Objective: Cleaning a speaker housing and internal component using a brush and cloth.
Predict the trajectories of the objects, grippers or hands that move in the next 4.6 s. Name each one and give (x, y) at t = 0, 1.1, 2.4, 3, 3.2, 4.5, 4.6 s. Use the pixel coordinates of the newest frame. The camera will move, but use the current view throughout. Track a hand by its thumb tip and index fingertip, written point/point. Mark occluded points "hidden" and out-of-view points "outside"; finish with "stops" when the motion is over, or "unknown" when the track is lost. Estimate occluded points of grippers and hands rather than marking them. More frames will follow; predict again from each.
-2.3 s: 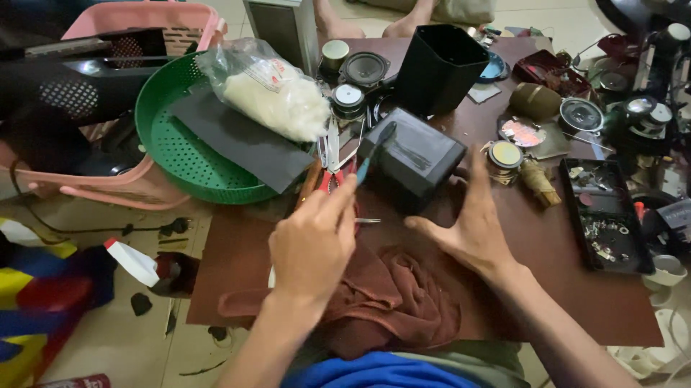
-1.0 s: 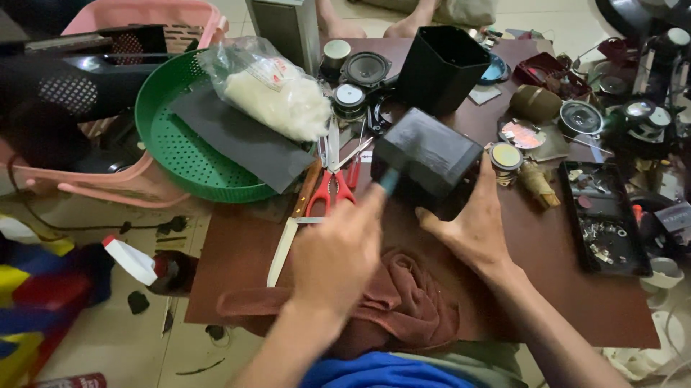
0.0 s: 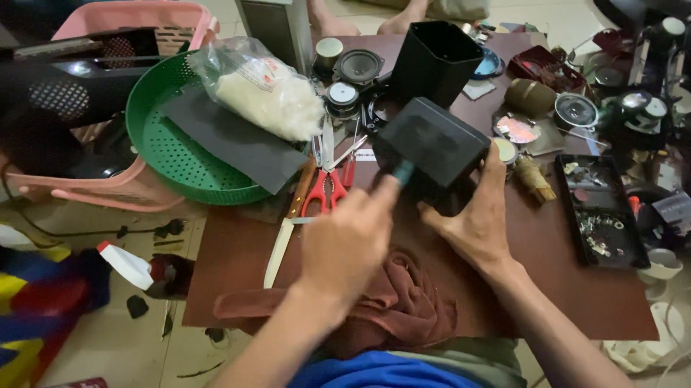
black cube speaker housing: (431, 154) (428, 158) (429, 154) (409, 164) (408, 161) (406, 165) (406, 169)
blue-handled toothbrush: (404, 170) (407, 165) (402, 185) (365, 156) (404, 192) (392, 193) (359, 176)
left hand: (386, 206)/(391, 180) (384, 188)/(389, 163) (372, 216)/(376, 189) (367, 202)/(372, 174) (373, 220)/(380, 188) (363, 225)/(369, 198) (351, 217)/(357, 191)
right hand: (425, 205)/(491, 135) (425, 211)/(485, 141) (424, 206)/(488, 138) (434, 210)/(460, 151) (434, 211)/(458, 149) (444, 210)/(438, 166) (430, 224)/(435, 170)

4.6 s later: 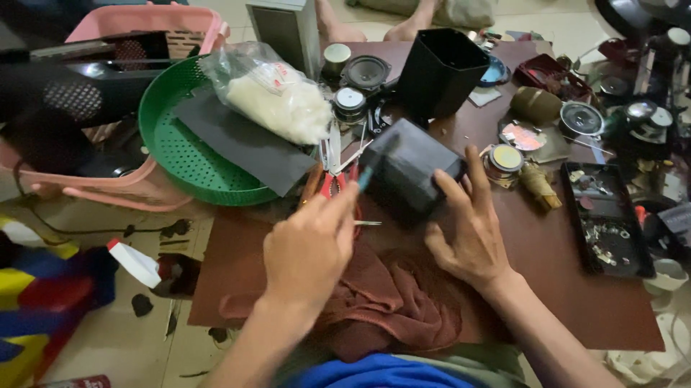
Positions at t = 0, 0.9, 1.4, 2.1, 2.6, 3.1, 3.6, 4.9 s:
black cube speaker housing: (411, 170) (442, 158) stops
blue-handled toothbrush: (366, 176) (407, 184) (415, 178) (390, 161) (384, 161) (382, 179) (368, 179) (367, 181)
left hand: (358, 216)/(364, 191) (388, 220)/(395, 192) (392, 212)/(402, 185) (384, 207)/(391, 176) (377, 198)/(388, 174) (370, 224)/(380, 195) (363, 219)/(371, 194) (361, 219)/(366, 195)
right hand: (435, 225)/(441, 171) (430, 213)/(494, 146) (427, 215)/(492, 145) (425, 217)/(490, 145) (427, 215)/(492, 145) (428, 217)/(491, 148) (429, 216)/(490, 147) (428, 211)/(488, 143)

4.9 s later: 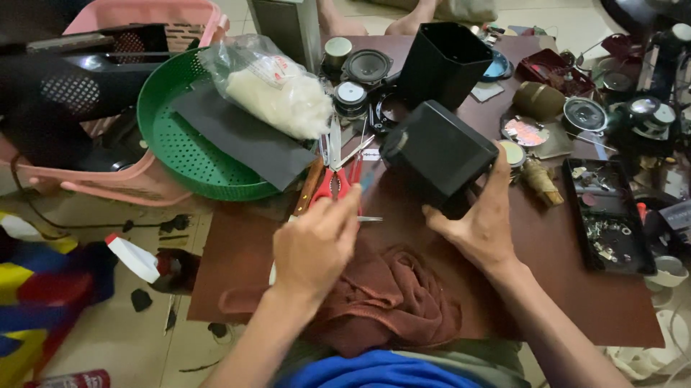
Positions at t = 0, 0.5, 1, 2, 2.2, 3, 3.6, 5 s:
black cube speaker housing: (439, 156) (427, 160) (415, 166) (415, 166) (421, 159) (436, 159) (436, 159) (429, 166)
blue-handled toothbrush: (367, 178) (380, 162) (372, 166) (382, 181) (394, 180) (386, 182) (382, 171) (391, 167)
left hand: (361, 216)/(365, 192) (374, 205)/(382, 178) (368, 209)/(372, 181) (370, 217)/(376, 191) (376, 213)/(381, 188) (373, 218)/(375, 193) (378, 214)/(383, 187) (383, 210)/(388, 179)
right hand: (428, 209)/(489, 139) (420, 215)/(481, 139) (422, 220)/(467, 143) (422, 224)/(463, 151) (429, 218)/(461, 151) (421, 210)/(500, 140) (422, 211)/(498, 139) (423, 217)/(496, 145)

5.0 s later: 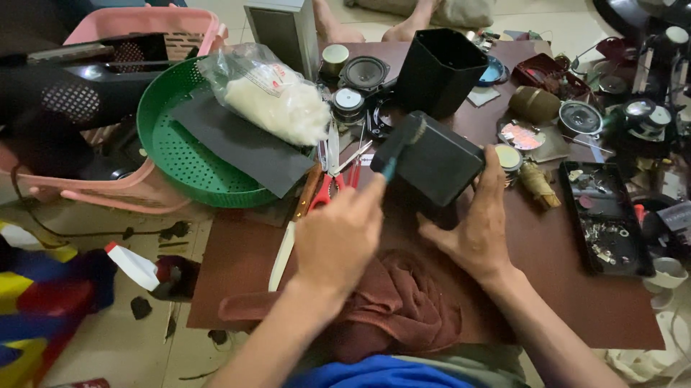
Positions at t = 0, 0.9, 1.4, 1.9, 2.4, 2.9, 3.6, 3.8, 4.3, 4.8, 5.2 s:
black cube speaker housing: (428, 167) (430, 161) (434, 159) (437, 158) (437, 160) (434, 160) (435, 160) (427, 161) (425, 161) (413, 163) (418, 167)
blue-handled toothbrush: (390, 168) (413, 194) (400, 194) (395, 198) (374, 192) (416, 221) (382, 197) (416, 220) (422, 218) (419, 214) (391, 191)
left hand: (382, 211)/(387, 181) (390, 229)/(395, 200) (380, 213)/(388, 183) (395, 216)/(408, 173) (379, 197)/(383, 164) (424, 222)/(423, 197) (405, 213)/(408, 196) (418, 225)/(422, 207) (418, 228)/(422, 204) (413, 226)/(417, 206) (405, 212)/(408, 194)
right hand: (422, 218)/(493, 145) (423, 216)/(495, 140) (427, 208)/(501, 137) (429, 205)/(500, 131) (427, 206)/(500, 132) (423, 206)/(499, 134) (427, 210)/(499, 135) (411, 219)/(497, 140) (416, 219)/(491, 139) (423, 217)/(475, 151) (422, 218)/(476, 151)

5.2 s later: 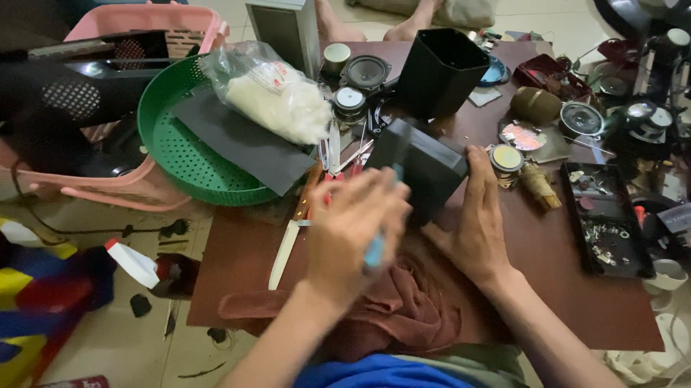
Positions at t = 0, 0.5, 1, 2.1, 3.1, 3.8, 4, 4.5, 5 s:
blue-handled toothbrush: (391, 192) (377, 190) (409, 215) (406, 213) (394, 222) (392, 227) (410, 233) (383, 204) (388, 221)
left hand: (405, 214)/(408, 196) (399, 208)/(403, 193) (420, 223)/(418, 204) (424, 236)/(417, 212) (408, 226)/(406, 217) (400, 229)/(397, 227) (408, 233)/(406, 229) (397, 217)/(396, 215) (401, 222)/(397, 217)
right hand: (422, 219)/(476, 152) (422, 224)/(476, 153) (414, 216)/(488, 140) (432, 211)/(495, 140) (419, 223)/(485, 144) stops

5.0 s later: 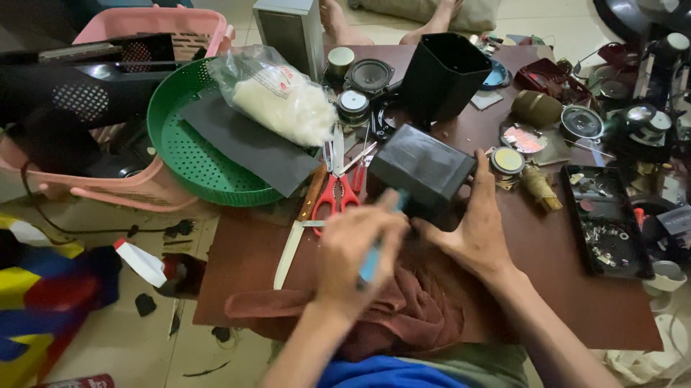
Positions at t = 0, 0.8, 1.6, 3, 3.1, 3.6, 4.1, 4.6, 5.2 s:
black cube speaker housing: (421, 174) (423, 170) (460, 181) (457, 180) (456, 180) (455, 178) stops
blue-handled toothbrush: (390, 220) (384, 204) (377, 211) (435, 228) (407, 220) (439, 201) (421, 194) (432, 252) (395, 229)
left hand: (403, 221)/(399, 216) (391, 213)/(391, 205) (385, 212)/(380, 199) (446, 229)/(441, 216) (429, 219)/(425, 206) (457, 200)/(448, 186) (439, 200)/(436, 187) (438, 256)/(432, 235) (415, 241)/(411, 224)
right hand: (419, 224)/(484, 149) (424, 220)/(426, 202) (496, 175)/(468, 179) (512, 160)/(459, 166) (510, 161)/(460, 168) (509, 163)/(460, 172) (508, 159)/(455, 166) (507, 164)/(460, 164) (512, 163)/(466, 162)

